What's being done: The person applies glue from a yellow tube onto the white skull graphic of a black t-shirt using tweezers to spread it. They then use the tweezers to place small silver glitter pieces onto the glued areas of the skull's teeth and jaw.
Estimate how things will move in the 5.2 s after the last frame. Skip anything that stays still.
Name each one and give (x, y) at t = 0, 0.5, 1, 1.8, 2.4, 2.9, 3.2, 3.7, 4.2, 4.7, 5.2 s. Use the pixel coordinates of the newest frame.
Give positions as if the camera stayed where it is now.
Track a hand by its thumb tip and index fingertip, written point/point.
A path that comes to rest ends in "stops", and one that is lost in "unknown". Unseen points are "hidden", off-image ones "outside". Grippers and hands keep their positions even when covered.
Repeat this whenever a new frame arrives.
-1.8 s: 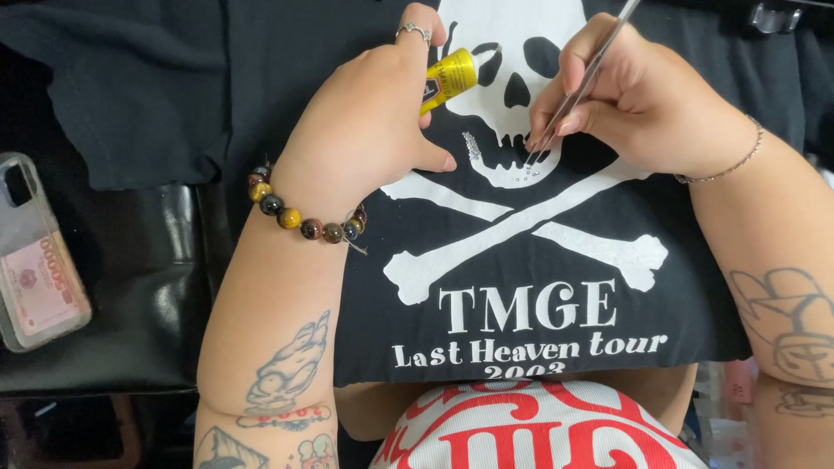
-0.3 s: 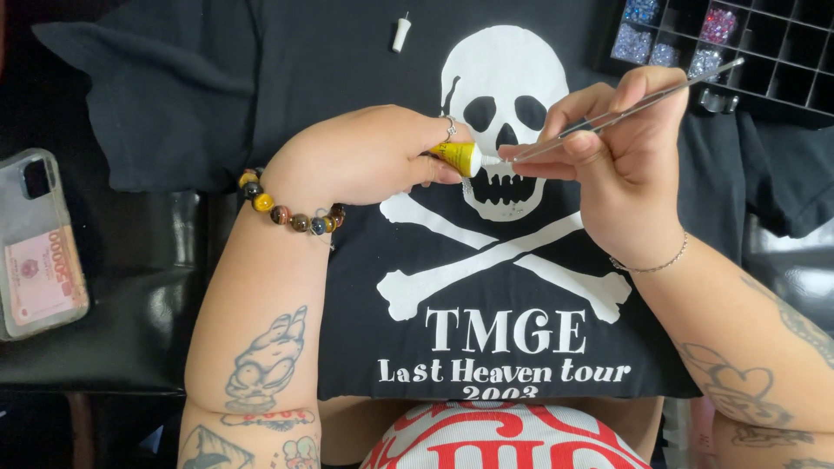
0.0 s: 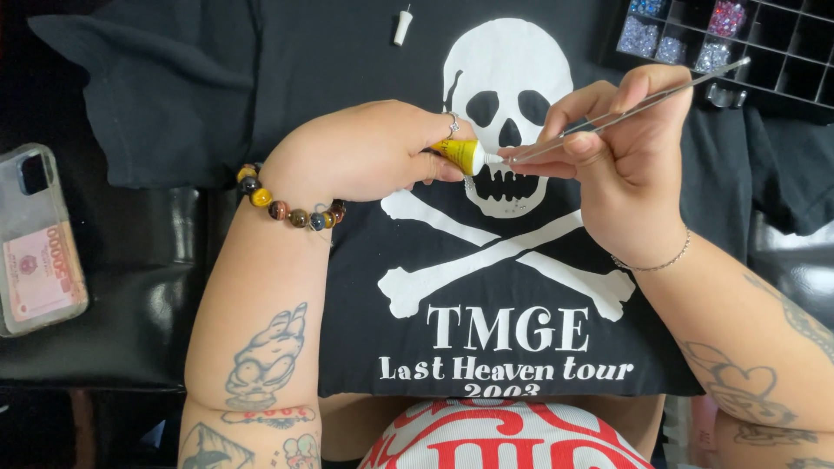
yellow glue tube: (459, 154) (460, 154) (461, 153) (462, 153) (463, 152) (463, 152) (462, 152) (461, 152) (445, 101) stops
metal tweezers: (625, 112) (626, 118) (625, 120) (628, 127) (630, 129) (629, 129) (630, 130) (628, 124) (571, 135) (531, 167) (524, 170)
left hand: (455, 168)/(447, 178) (456, 168)/(454, 175) (458, 167)/(459, 174) (456, 165)/(459, 173) (457, 165)/(464, 164) (457, 165)/(464, 161) (457, 166)/(464, 161) (458, 170)/(456, 171) (443, 119)/(445, 108) (444, 119)/(449, 97) (444, 118)/(449, 99)
right hand: (566, 129)/(619, 109) (564, 130)/(619, 116) (564, 130)/(615, 117) (568, 131)/(617, 122) (564, 130)/(611, 123) (565, 132)/(611, 121) (563, 130)/(602, 118) (567, 134)/(612, 121) (526, 151)/(550, 145) (510, 168)/(514, 172) (506, 170)/(511, 171)

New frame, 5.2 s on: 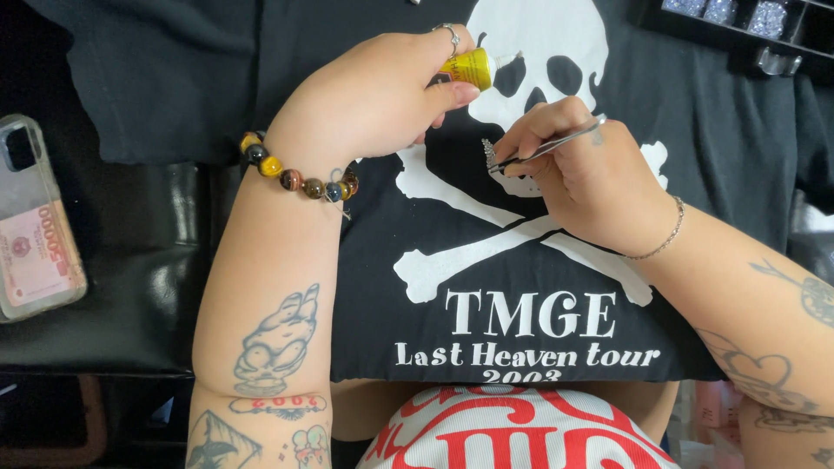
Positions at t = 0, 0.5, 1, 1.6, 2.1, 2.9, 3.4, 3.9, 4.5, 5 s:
yellow glue tube: (468, 69) (469, 68) (469, 69) (469, 70) (469, 70) (484, 96) stops
metal tweezers: (550, 145) (561, 133) (553, 142) (555, 141) (555, 142) (556, 142) (669, 65) (642, 85) (567, 131) (566, 131)
left hand: (465, 87)/(468, 66) (466, 88)/(467, 65) (466, 88)/(467, 67) (466, 88)/(464, 73) (464, 89)/(465, 70) (468, 160)/(466, 87) (483, 152)/(473, 83) (474, 155)/(468, 82) (468, 165)/(466, 84) (470, 165)/(468, 81)
right hand: (528, 146)/(536, 146) (538, 143)/(547, 139) (534, 144)/(536, 147) (536, 144)/(541, 144) (535, 142)/(539, 147) (533, 143)/(539, 148) (614, 76)/(673, 58) (590, 97)/(622, 90) (538, 145)/(544, 141) (535, 144)/(544, 140)

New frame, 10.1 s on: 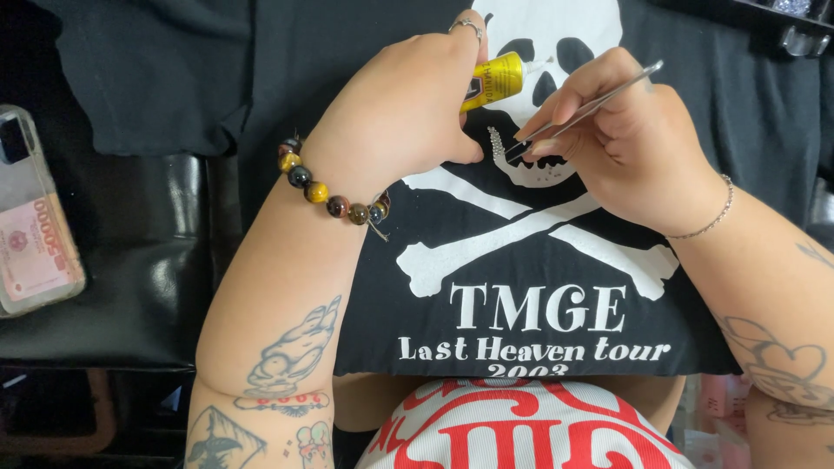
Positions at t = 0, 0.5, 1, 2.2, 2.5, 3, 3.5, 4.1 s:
yellow glue tube: (495, 79) (495, 80) (481, 83) (500, 88) (510, 96) stops
metal tweezers: (584, 111) (603, 94) (617, 79) (693, 44) (714, 48) (716, 50) (727, 44) (725, 47)
left hand: (470, 155)/(471, 69) (477, 156)/(471, 70) (465, 164)/(463, 75) (503, 114)/(481, 112) (509, 118)/(499, 117) stops
right hand: (552, 121)/(564, 121) (558, 113)/(585, 97) (579, 109)/(603, 93) (656, 48)/(722, 29) (667, 55)/(743, 29) (663, 61)/(729, 41) stops

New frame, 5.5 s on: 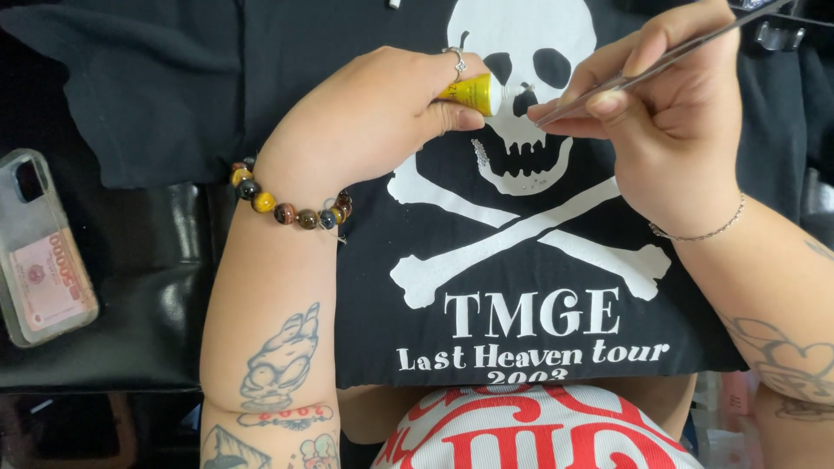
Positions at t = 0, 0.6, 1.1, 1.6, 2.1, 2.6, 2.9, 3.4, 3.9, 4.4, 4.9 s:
yellow glue tube: (470, 92) (468, 90) (468, 91) (468, 93) (461, 77) stops
metal tweezers: (659, 63) (553, 129) (547, 135) (545, 137) (560, 130) (562, 116) (559, 117) (561, 116) (561, 117) (562, 116) (598, 79)
left hand: (476, 116)/(454, 115) (468, 109)/(456, 101) (470, 109)/(460, 101) (468, 111)/(464, 96) (460, 93)/(455, 67) (460, 95)/(455, 64) (458, 96)/(454, 68) (461, 99)/(454, 79) (461, 99)/(456, 67) (461, 100)/(456, 81) (462, 101)/(457, 83)
right hand: (590, 86)/(649, 60) (525, 137)/(526, 150) (526, 135)/(523, 149) (531, 135)/(521, 149) (531, 141)/(535, 151) (522, 145)/(543, 130) (522, 146)/(540, 134) (521, 145)/(541, 133) (521, 145)/(538, 136) (520, 145)/(540, 136) (550, 116)/(585, 76)

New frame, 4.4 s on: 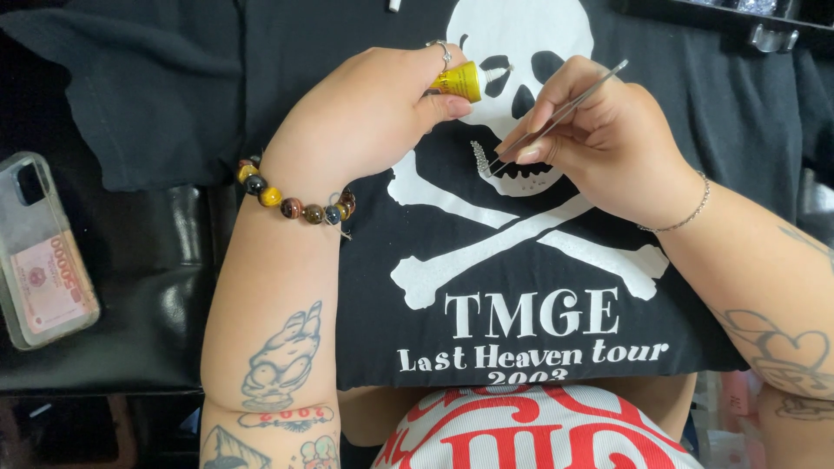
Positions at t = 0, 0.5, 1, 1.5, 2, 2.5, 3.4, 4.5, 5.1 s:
yellow glue tube: (459, 82) (460, 82) (460, 83) (458, 83) (458, 85) (458, 85) (475, 109) stops
metal tweezers: (559, 116) (595, 79) (599, 67) (587, 82) (586, 95) (595, 84) (638, 65) (641, 60) (649, 54)
left hand: (459, 100)/(455, 82) (460, 102)/(456, 84) (462, 103)/(457, 76) (461, 102)/(456, 77) (459, 102)/(457, 75) (461, 105)/(456, 84) (474, 129)/(465, 130) stops
right hand: (518, 145)/(537, 136) (548, 116)/(582, 76) (568, 106)/(575, 84) (552, 129)/(570, 103) (558, 141)/(567, 122) (559, 132)/(578, 109) (591, 90)/(649, 57) (585, 80)/(647, 55) (583, 81)/(643, 57)

